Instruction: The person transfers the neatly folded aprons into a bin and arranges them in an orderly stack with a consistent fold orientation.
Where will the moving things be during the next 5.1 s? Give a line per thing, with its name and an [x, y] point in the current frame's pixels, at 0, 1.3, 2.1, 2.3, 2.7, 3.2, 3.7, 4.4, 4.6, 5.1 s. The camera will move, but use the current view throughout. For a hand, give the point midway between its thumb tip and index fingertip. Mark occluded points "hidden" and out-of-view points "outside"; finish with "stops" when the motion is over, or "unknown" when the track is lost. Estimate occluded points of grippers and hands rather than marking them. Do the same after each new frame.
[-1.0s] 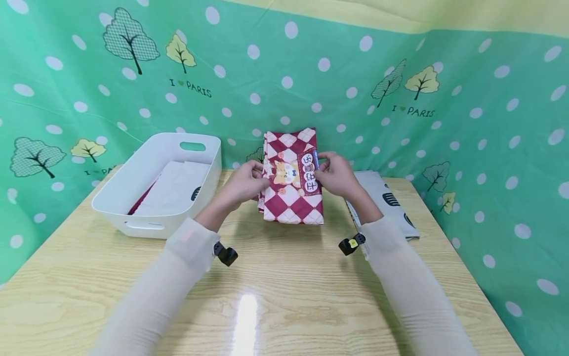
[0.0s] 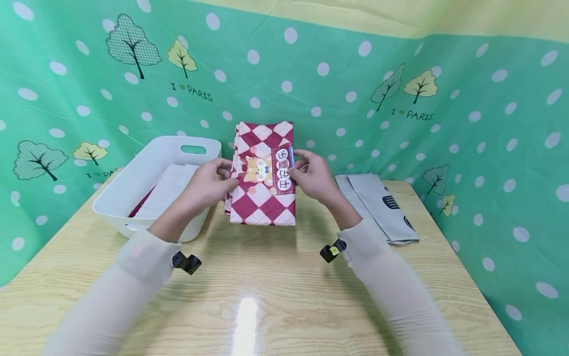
red checkered folded apron: [263, 173] [206, 168] [184, 170] [178, 170] [174, 170] [171, 171] [177, 190] stops
left hand: [230, 174] [171, 172] [148, 169] [144, 168] [139, 168] [137, 170] [143, 168] [174, 174] [186, 172] [209, 176]
right hand: [287, 159] [231, 153] [209, 159] [205, 159] [200, 159] [199, 160] [202, 166] [225, 162] [235, 163] [259, 172]

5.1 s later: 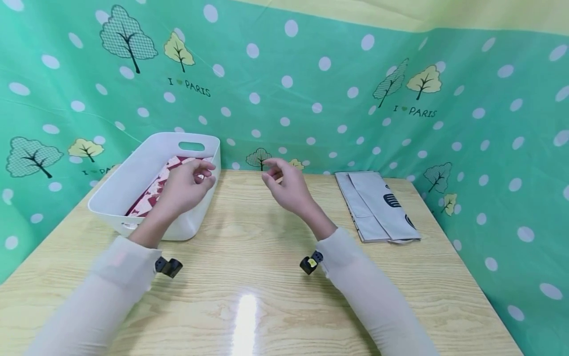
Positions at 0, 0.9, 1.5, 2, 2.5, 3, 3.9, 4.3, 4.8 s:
gray folded apron with utensil print: [377, 207] [377, 207] [377, 207] [377, 207] [377, 207] [370, 206] [353, 205] [344, 205] [335, 205]
left hand: [207, 174] [249, 181] [280, 189] [284, 195] [286, 199] [298, 206] [317, 203] [315, 198] [306, 199]
right hand: [258, 170] [319, 175] [345, 179] [367, 191] [382, 202] [378, 205] [360, 205] [351, 205] [343, 203]

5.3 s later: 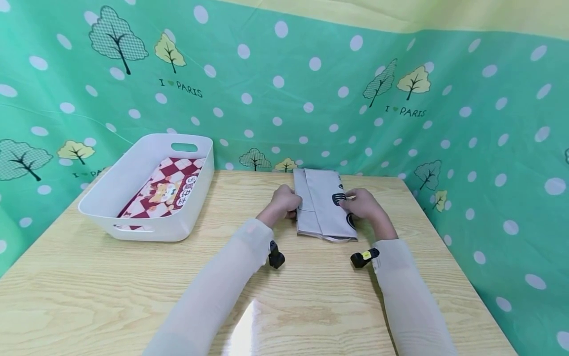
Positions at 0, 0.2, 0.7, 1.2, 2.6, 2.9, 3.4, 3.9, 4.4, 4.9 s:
gray folded apron with utensil print: [323, 204] [320, 203] [319, 202] [316, 198] [284, 177] [272, 174] [251, 168] [227, 161] [200, 160] [174, 160]
left hand: [293, 201] [291, 201] [292, 196] [289, 190] [252, 169] [239, 166] [216, 159] [192, 154] [166, 153] [141, 152]
right hand: [341, 200] [340, 200] [338, 198] [336, 191] [306, 167] [295, 164] [275, 159] [252, 152] [227, 150] [200, 151]

